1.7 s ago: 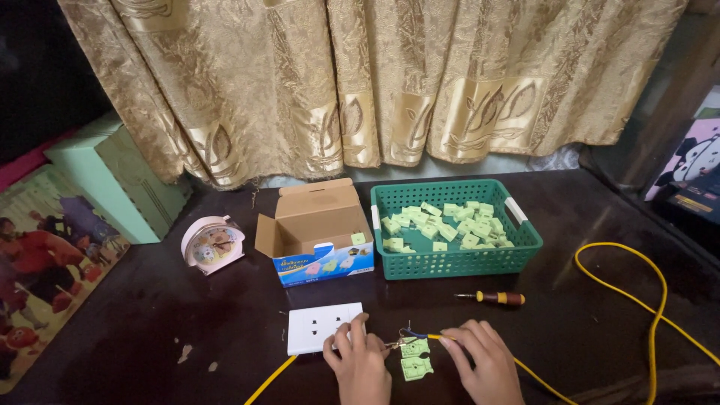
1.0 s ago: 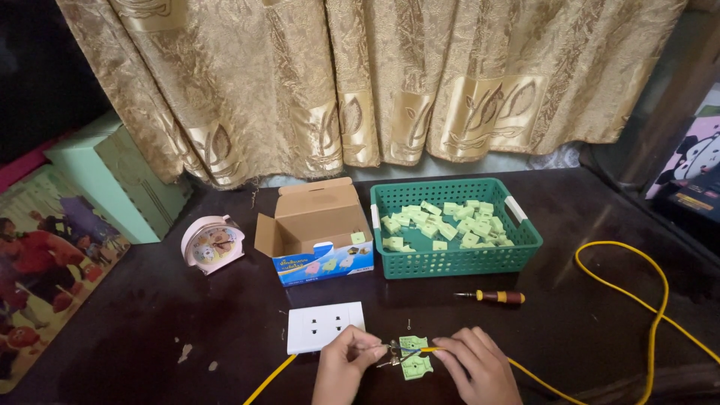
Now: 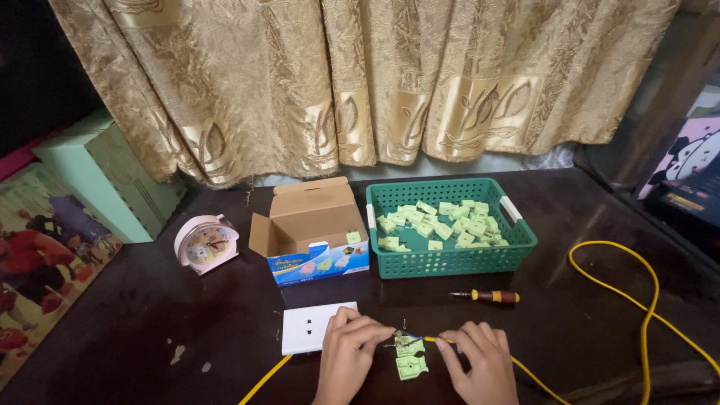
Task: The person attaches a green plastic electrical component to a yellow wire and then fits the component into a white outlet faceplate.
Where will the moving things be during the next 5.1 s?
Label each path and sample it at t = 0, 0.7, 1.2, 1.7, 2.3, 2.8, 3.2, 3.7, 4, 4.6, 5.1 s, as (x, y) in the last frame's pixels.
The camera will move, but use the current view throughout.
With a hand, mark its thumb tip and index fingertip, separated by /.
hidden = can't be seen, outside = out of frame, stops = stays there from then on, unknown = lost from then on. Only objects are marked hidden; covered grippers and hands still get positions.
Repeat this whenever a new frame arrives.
green plug body with metal prongs: (409, 345) (409, 344) (407, 346) (405, 346) (405, 346) (409, 349) (409, 349) (407, 346) (429, 324) (426, 324) (410, 323)
green plug cover half: (412, 367) (412, 367) (412, 367) (414, 367) (413, 381) (411, 345) (410, 345) (407, 342) (430, 321) (427, 322) (412, 321)
yellow wire: (521, 364) (521, 363) (519, 361) (515, 358) (514, 358) (513, 359) (505, 355) (504, 359) (516, 371) (515, 369) (501, 382)
left hand: (385, 334)/(395, 330) (390, 339)/(396, 343) (383, 346)/(396, 341) (418, 383)/(405, 365) (420, 393)/(410, 368) (410, 353)/(408, 337) (396, 347)/(402, 336) (397, 345)/(403, 338) (416, 344)/(400, 324) (387, 348)/(385, 352) (407, 329)/(402, 336)
right hand: (439, 343)/(441, 340) (440, 340)/(448, 348) (438, 341)/(442, 345) (435, 343)/(439, 344) (436, 341)/(438, 342) (435, 344)/(436, 344) (410, 360)/(404, 334) (409, 350)/(408, 342) (431, 332)/(435, 327) (427, 334)/(432, 329) (413, 332)/(407, 331)

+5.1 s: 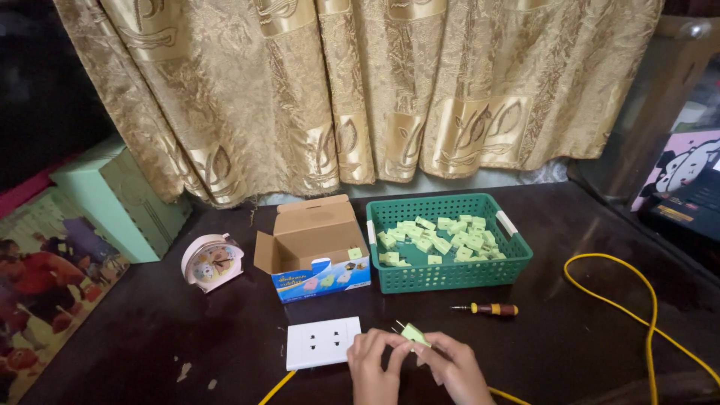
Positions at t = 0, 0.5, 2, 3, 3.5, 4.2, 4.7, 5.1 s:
green plug body with metal prongs: (414, 336) (409, 336) (406, 344) (407, 343) (404, 343) (413, 339) (411, 321) (397, 319)
green plug cover half: (415, 334) (410, 335) (406, 342) (407, 341) (404, 341) (413, 338) (413, 319) (398, 319)
yellow wire: (506, 395) (505, 401) (502, 400) (501, 400) (501, 398) (505, 401) (501, 391) (495, 384)
left hand: (410, 342)/(406, 349) (412, 340)/(397, 334) (408, 349)/(389, 320) (405, 346)/(394, 323) (409, 344)/(393, 328) (419, 359)/(405, 332) (412, 343)/(411, 326) (404, 331)/(398, 323)
right hand: (417, 346)/(411, 345) (419, 347)/(408, 349) (418, 350)/(406, 360) (415, 349)/(406, 356) (415, 351)/(404, 353) (419, 342)/(409, 352) (416, 344)/(410, 317) (429, 352)/(405, 324)

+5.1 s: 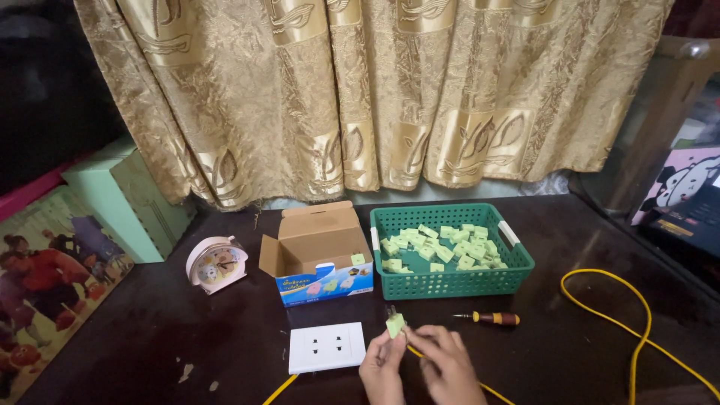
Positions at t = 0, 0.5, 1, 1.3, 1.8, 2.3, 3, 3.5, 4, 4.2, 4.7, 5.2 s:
green plug body with metal prongs: (396, 325) (401, 332) (411, 336) (415, 337) (415, 336) (409, 338) (406, 338) (408, 337) stops
green plug cover half: (397, 325) (401, 332) (411, 335) (415, 336) (415, 336) (409, 338) (406, 338) (408, 337) stops
yellow wire: (494, 393) (424, 366) (427, 365) (430, 367) (649, 337) (483, 394) (442, 375) (442, 376) (441, 373) (440, 372) (485, 391) (472, 384)
red and yellow screwdriver: (489, 317) (489, 317) (489, 317) (489, 317) (489, 317) (484, 329) (442, 349) (440, 347) (438, 343) stops
left hand: (403, 336)/(397, 328) (406, 345)/(401, 337) (407, 342)/(415, 336) (411, 341)/(420, 338) (410, 340)/(416, 335) (406, 345)/(407, 345) (404, 345)/(405, 340) (405, 343)/(405, 340) (403, 341)/(406, 339) (403, 339)/(406, 336) (404, 340)/(404, 340) (408, 342)/(410, 338)
right hand: (427, 359)/(404, 330) (415, 348)/(416, 347) (416, 341)/(416, 340) (425, 346)/(422, 341) (427, 364)/(418, 340) (478, 329)/(484, 327) (431, 361)/(445, 350) (426, 355)/(447, 355) (427, 345)/(442, 351) (429, 340)/(440, 351) (418, 363)/(433, 335) (425, 329)/(444, 333)

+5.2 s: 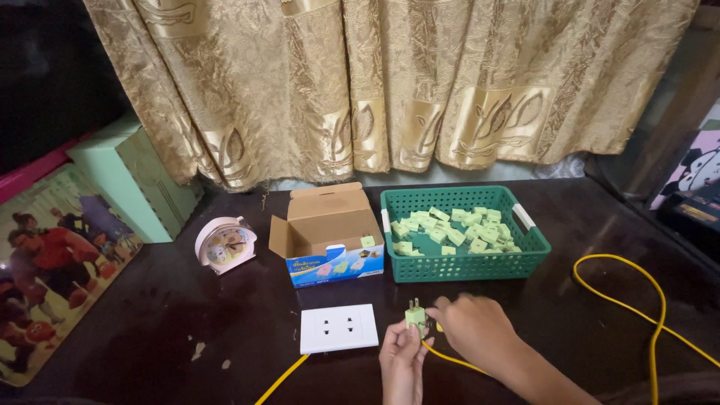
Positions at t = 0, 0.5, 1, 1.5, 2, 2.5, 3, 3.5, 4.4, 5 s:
yellow wire: (478, 369) (478, 367) (495, 373) (493, 371) (493, 373) (493, 374) (490, 371) (466, 364) (499, 382) (436, 358)
red and yellow screwdriver: (442, 327) (441, 324) (445, 328) (440, 326) (441, 326) (445, 332) (443, 329) (442, 323) (446, 345) (438, 346)
right hand: (432, 315)/(450, 320) (429, 321)/(450, 321) (435, 344)/(445, 321) (427, 311)/(443, 311) (429, 322)/(453, 325) (444, 349)/(448, 323) (432, 315)/(450, 320) (431, 331)/(453, 323) (432, 321)/(435, 360) (427, 338)/(446, 359)

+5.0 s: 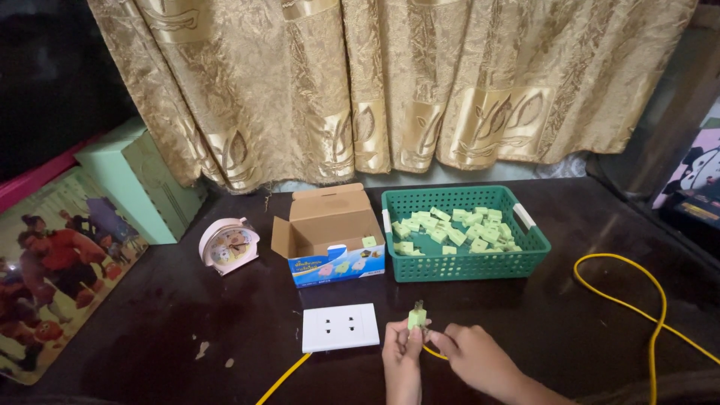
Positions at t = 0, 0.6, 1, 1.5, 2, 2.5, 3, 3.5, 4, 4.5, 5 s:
green plug body with metal prongs: (417, 321) (420, 322) (417, 321) (417, 325) (382, 326) (362, 316) (347, 325) stops
green plug cover half: (417, 321) (420, 322) (417, 321) (417, 325) (382, 326) (362, 316) (347, 325) stops
yellow wire: (441, 356) (503, 379) (440, 355) (490, 369) (479, 344) (463, 322) (446, 350) stops
red and yellow screwdriver: (443, 343) (440, 354) (463, 364) (484, 301) (489, 309) stops
left hand: (417, 327)/(416, 324) (418, 327)/(418, 325) (416, 330)/(415, 317) (419, 329)/(417, 314) (391, 335)/(365, 301) (371, 350)/(312, 313) (366, 350)/(316, 318) (367, 351)/(319, 318) (358, 351)/(319, 319) (353, 346)/(318, 318) (353, 346)/(318, 317)
right hand: (432, 336)/(451, 357) (438, 337)/(435, 347) (457, 339)/(445, 366) (468, 306)/(477, 279) (399, 340)/(383, 329) (356, 315)/(360, 310) (338, 332)/(344, 316) (344, 329)/(347, 317) (341, 336)/(348, 313) stops

